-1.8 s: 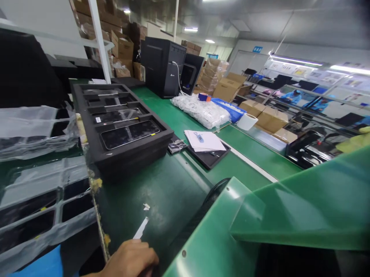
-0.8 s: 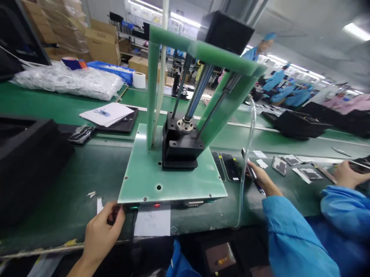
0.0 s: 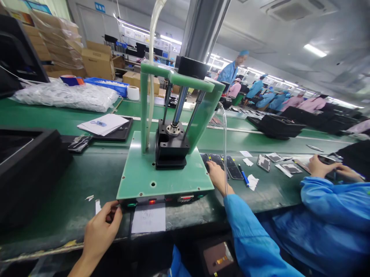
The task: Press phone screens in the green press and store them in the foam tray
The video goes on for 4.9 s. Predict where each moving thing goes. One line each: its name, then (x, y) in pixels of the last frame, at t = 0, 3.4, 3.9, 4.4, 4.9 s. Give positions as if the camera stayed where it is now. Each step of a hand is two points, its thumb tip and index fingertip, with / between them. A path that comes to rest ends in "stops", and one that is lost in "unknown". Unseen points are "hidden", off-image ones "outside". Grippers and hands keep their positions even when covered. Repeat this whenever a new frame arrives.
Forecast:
black phone screen with protective film: hidden (121, 242) outside (107, 211) (126, 173)
black phone screen with protective film: (205, 162) hidden (181, 152) (175, 152) (170, 151)
left hand: (119, 209)/(119, 206) (108, 260)/(123, 239) outside unknown

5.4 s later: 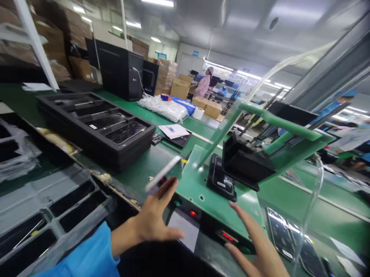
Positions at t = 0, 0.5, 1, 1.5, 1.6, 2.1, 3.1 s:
black phone screen with protective film: (163, 174) (215, 196) (219, 201) stops
left hand: (183, 237)/(176, 184) (196, 194)/(193, 168) (196, 190)/(202, 199) (193, 189)/(197, 199) (193, 189)/(198, 198) (204, 225)/(218, 224) (207, 179)/(202, 185)
right hand: (228, 240)/(233, 206) (231, 209)/(226, 209) (235, 209)/(231, 211) (236, 209)/(232, 213) (237, 209)/(232, 212) (234, 208)/(232, 210) (240, 203)/(239, 211)

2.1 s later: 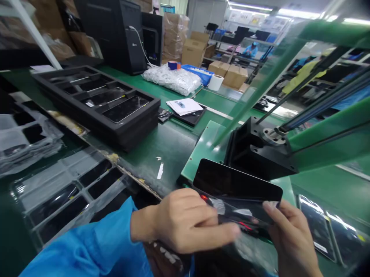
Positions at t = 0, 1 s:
left hand: (216, 225)/(236, 228) (224, 165)/(216, 171)
right hand: (260, 202)/(256, 204) (271, 198)/(266, 206)

